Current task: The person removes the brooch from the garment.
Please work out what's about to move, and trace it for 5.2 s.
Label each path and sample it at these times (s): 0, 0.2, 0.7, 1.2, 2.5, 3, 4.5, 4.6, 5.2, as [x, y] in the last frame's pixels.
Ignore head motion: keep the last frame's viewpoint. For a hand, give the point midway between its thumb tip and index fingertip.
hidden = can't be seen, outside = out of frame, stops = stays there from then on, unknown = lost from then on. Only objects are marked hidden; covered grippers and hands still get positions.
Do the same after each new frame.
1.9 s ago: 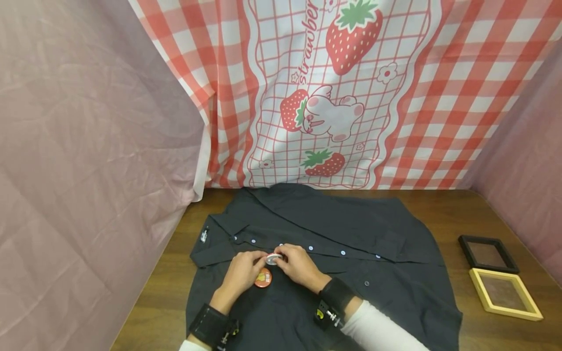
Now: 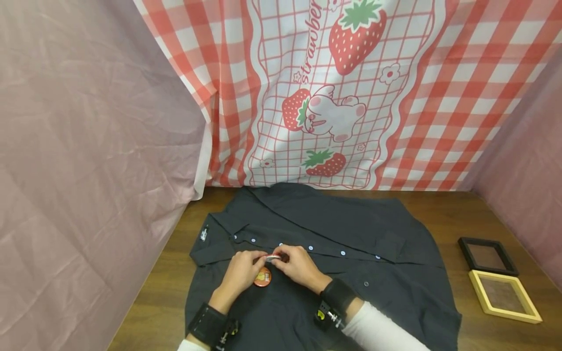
red round brooch with yellow star: [273, 257] [273, 257] [273, 257] [274, 257] [277, 262] [280, 260] [287, 256] [287, 255] [294, 255]
left hand: [272, 255] [272, 256] [272, 256] [273, 257] [275, 261] [274, 261] [277, 265] stops
right hand: [277, 258] [275, 258] [275, 258] [274, 258] [278, 266] [281, 262] [288, 257] [288, 257] [295, 257]

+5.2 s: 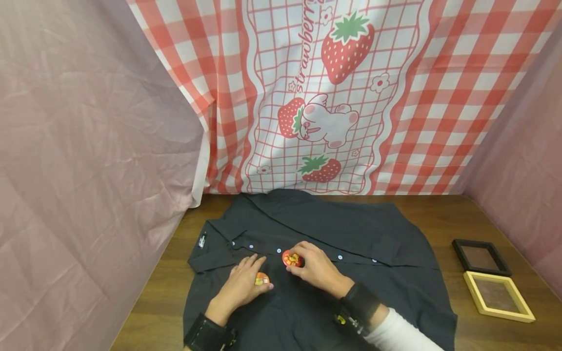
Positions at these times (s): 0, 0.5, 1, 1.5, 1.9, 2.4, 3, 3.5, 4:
red round brooch with yellow star: [292, 258] [296, 257] [301, 255] [306, 254] [310, 252] [316, 252] [324, 250] [334, 247] [339, 247]
right hand: [292, 261] [297, 260] [302, 257] [308, 257] [312, 257] [317, 255] [325, 254] [334, 252] [340, 251]

